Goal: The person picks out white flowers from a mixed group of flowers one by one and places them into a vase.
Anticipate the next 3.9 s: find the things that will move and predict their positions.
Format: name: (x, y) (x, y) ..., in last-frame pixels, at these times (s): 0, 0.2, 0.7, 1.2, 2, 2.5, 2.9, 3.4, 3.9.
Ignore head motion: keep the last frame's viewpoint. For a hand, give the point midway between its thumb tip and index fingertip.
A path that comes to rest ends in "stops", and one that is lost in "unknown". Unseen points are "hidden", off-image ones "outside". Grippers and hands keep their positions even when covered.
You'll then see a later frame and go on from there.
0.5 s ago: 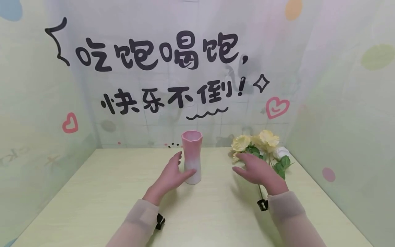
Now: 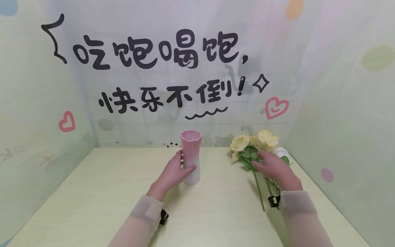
yellow flower with bare stem: (240, 143) (240, 143) (240, 143) (240, 144) (231, 138) (216, 135) (210, 150) (205, 155) (206, 154)
right hand: (248, 159) (251, 163) (261, 173) (262, 173) (257, 166) (243, 160) (231, 170) (224, 179) (226, 183)

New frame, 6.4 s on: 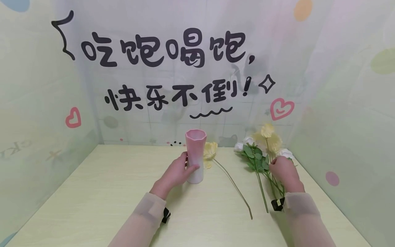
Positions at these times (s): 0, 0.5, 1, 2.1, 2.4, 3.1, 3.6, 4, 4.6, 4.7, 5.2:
yellow flower with bare stem: (267, 134) (256, 124) (232, 137) (227, 148) stops
white rose with leafy stem: (254, 158) (254, 158) (254, 158) (254, 158) (254, 158) (254, 158) (254, 158) (254, 159) (254, 155) (254, 153) (251, 148)
right hand: (268, 168) (256, 160) (236, 169) (236, 173) (249, 170) (255, 178) (255, 178) (256, 178) (254, 174) (253, 173) (248, 164)

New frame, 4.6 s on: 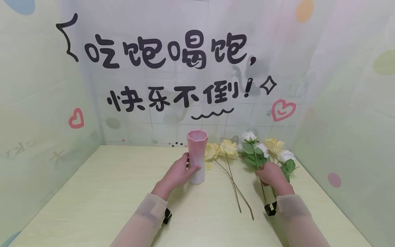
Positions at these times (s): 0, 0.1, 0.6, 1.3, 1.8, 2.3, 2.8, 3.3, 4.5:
white rose with leafy stem: (256, 156) (255, 154) (253, 149) (252, 140) (250, 137) (250, 135) (248, 132) (249, 118) (246, 102)
right hand: (255, 176) (254, 174) (250, 165) (248, 157) (247, 154) (245, 151) (242, 149) (238, 137) (215, 118)

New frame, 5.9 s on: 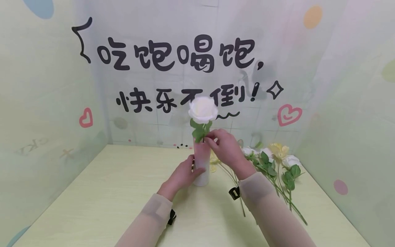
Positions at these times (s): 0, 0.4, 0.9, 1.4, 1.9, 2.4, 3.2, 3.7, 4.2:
right hand: (200, 139) (204, 140) (216, 153) (221, 161) (239, 156) (256, 160) (268, 179) stops

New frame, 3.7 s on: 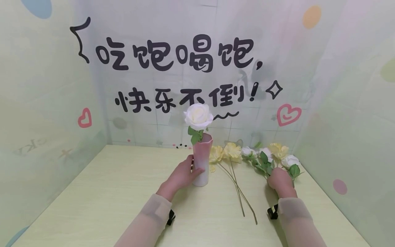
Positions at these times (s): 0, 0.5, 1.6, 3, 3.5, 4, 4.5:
pinkish-white rose with leafy stem: (262, 165) (263, 162) (259, 153) (257, 143) (256, 139) (256, 136) (256, 133)
right hand: (267, 180) (265, 178) (258, 168) (254, 156) (253, 152) (252, 150) (251, 148)

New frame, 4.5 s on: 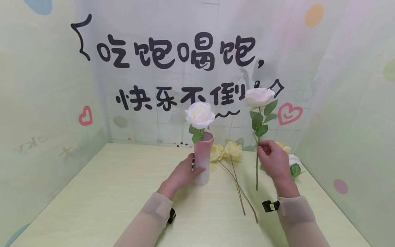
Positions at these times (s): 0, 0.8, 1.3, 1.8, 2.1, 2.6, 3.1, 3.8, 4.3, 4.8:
pinkish-white rose with leafy stem: (259, 130) (260, 125) (268, 122) (277, 121) (283, 121) (290, 109) (278, 107) (248, 108) (228, 112) (218, 113)
right hand: (253, 147) (252, 143) (251, 140) (254, 136) (255, 132) (256, 119) (245, 117) (225, 123) (212, 130) (207, 132)

